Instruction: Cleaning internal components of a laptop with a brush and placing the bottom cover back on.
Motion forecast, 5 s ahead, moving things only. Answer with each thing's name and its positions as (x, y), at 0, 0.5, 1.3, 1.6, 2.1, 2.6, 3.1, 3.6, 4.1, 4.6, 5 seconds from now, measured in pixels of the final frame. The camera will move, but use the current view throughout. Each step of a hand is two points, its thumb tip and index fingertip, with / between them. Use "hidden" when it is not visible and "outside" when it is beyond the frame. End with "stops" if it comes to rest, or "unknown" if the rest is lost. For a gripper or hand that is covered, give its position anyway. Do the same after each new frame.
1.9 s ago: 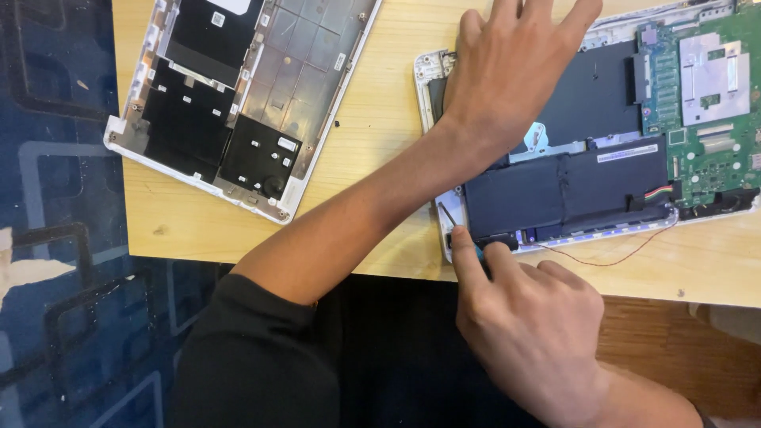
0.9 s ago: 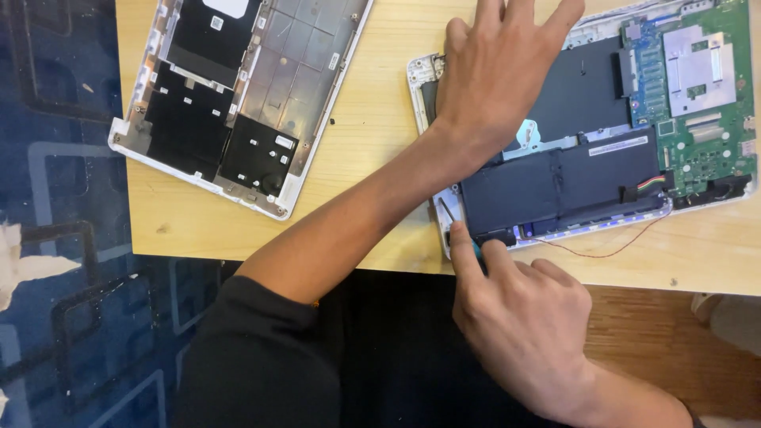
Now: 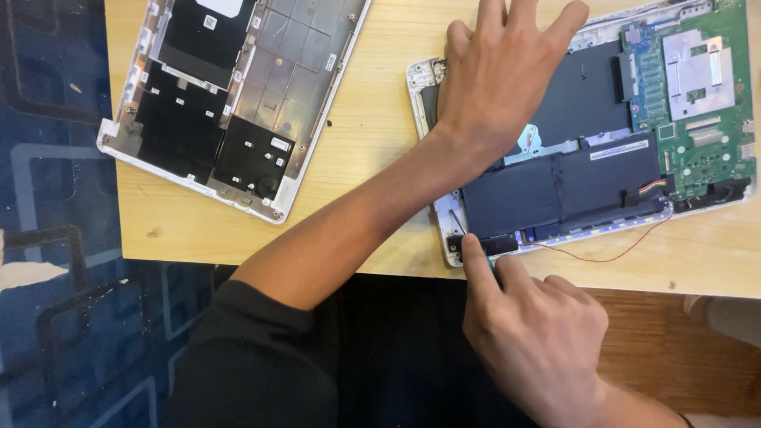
small teal-handled screwdriver: (491, 266) (492, 267) (494, 241) (499, 226) (507, 196) (505, 190) (505, 195) (507, 231) (500, 235) (485, 247) (478, 246)
left hand: (516, 34)/(565, 5) (516, 35)/(562, 5) (508, 41)/(555, 17) (508, 43)/(556, 18) (510, 22)/(551, 23) (516, 33)/(560, 9) (517, 34)/(564, 6) (525, 21)/(554, 8) (518, 18)/(552, 9) (507, 20)/(550, 7) (511, 19)/(550, 7)
right hand: (495, 266)/(465, 230) (494, 278)/(466, 234) (499, 254)/(472, 216) (516, 250)/(480, 212) (525, 193)/(486, 195) (519, 196)/(477, 184) (514, 204)/(477, 191) (528, 247)/(479, 216) (514, 257)/(471, 225) (510, 264)/(464, 222) (502, 262)/(463, 216)

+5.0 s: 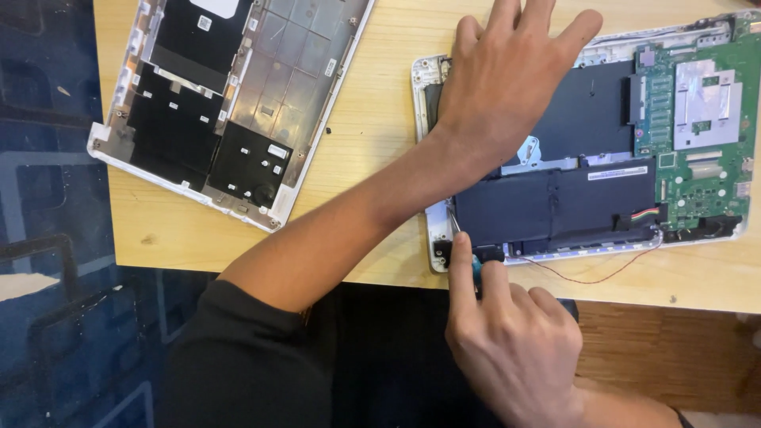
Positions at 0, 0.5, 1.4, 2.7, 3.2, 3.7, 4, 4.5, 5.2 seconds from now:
small teal-handled screwdriver: (476, 269) (469, 269) (482, 250) (639, 278) (738, 361) outside outside stops
orange and white toothbrush: outside outside outside outside outside outside outside (557, 207) (515, 159)
left hand: (522, 33)/(565, 26) (525, 34)/(565, 29) (527, 40)/(569, 27) outside outside/(734, 338) (600, 48)/(563, 84) (502, 73)/(533, 39) (465, 256)/(434, 148) (464, 253)/(407, 129)
right hand: (498, 287)/(462, 237) (479, 270)/(456, 240) (486, 269)/(458, 225) (609, 260)/(615, 228) (688, 347)/(681, 316) outside outside (616, 230)/(594, 219) (573, 168)/(542, 166)

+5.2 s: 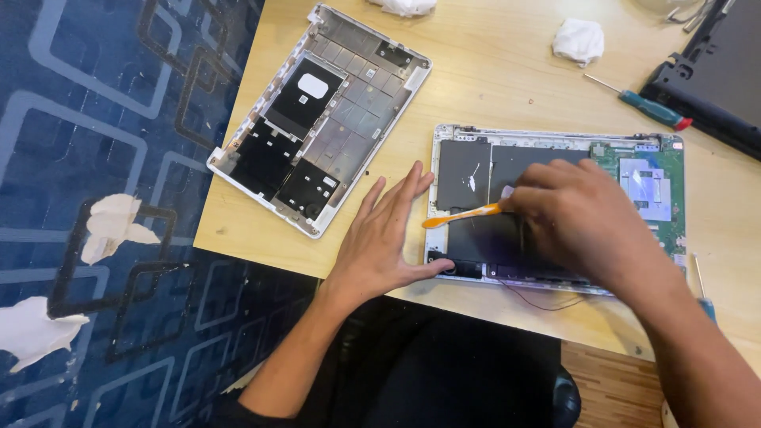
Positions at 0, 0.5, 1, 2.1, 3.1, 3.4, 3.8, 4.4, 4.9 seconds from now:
orange and white toothbrush: (499, 207) (504, 210) (508, 243) (493, 221) (500, 223) (494, 225) (509, 217) (492, 223) (523, 223)
left hand: (454, 268)/(419, 164) (456, 269)/(423, 165) (455, 265)/(426, 167) (458, 274)/(432, 171) (458, 271)/(433, 169) (457, 272)/(433, 170) (457, 272)/(434, 170) stops
right hand: (535, 210)/(514, 207) (539, 215)/(516, 215) (524, 259)/(514, 256) (521, 230)/(497, 226) (523, 226)/(505, 222) (516, 232)/(502, 229) (525, 226)/(512, 226) (517, 230)/(504, 233) (532, 234)/(524, 233)

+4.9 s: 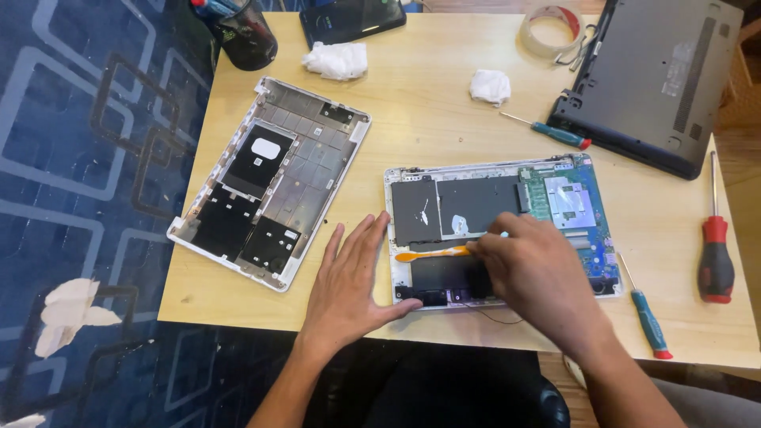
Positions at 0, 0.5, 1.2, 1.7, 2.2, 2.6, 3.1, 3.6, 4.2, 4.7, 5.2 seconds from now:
orange and white toothbrush: (470, 250) (469, 243) (440, 300) (436, 287) (431, 295) (442, 273) (686, 265) (668, 281) (623, 249) stops
left hand: (424, 306)/(386, 215) (424, 303)/(390, 214) (425, 302)/(391, 214) (426, 302)/(395, 218) (417, 301)/(395, 230) (416, 297)/(394, 227) (417, 254)/(419, 210) (421, 237)/(425, 210) (417, 200)/(419, 191) (419, 190)/(415, 193) (416, 201)/(408, 202)
right hand: (477, 258)/(471, 259) (479, 250)/(472, 252) (473, 329)/(456, 297) (459, 325)/(449, 300) (451, 333)/(441, 309) (455, 312)/(450, 299) (694, 289)/(695, 269) (678, 295)/(684, 282) (633, 280)/(641, 266) (730, 321)/(733, 311) (734, 319)/(726, 312)

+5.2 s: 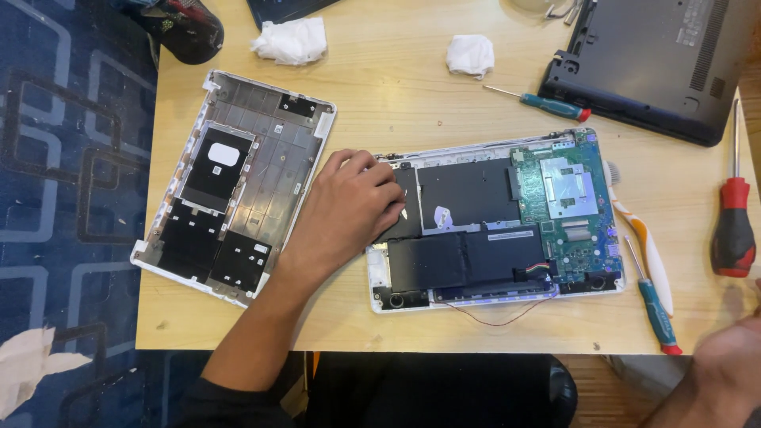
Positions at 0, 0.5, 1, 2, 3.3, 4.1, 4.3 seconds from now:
left hand: (401, 201)/(392, 203) (399, 201)/(390, 196) (398, 207)/(390, 208) (395, 198)/(395, 204) (402, 203)/(403, 193) (384, 161)/(386, 165) (368, 138)/(377, 147)

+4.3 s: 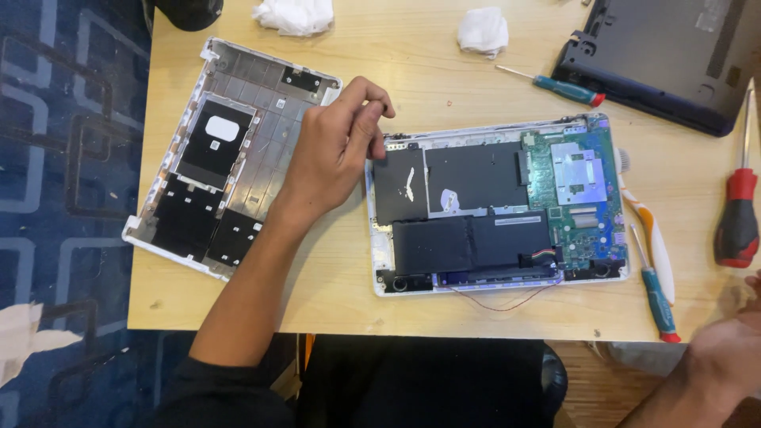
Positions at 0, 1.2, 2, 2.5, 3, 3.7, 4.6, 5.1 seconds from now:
white laptop bottom cover: (235, 160) (235, 160) (235, 160) (235, 160) (243, 162) (246, 165) (171, 179) (215, 189)
left hand: (379, 108)/(387, 119) (441, 176)/(444, 128) (386, 101)/(397, 96) (160, 255)/(126, 245) (201, 231)/(109, 226) (145, 259)/(107, 237) (82, 328)/(49, 342) (114, 327)/(64, 322)
right hand: outside/(757, 280) outside outside unknown

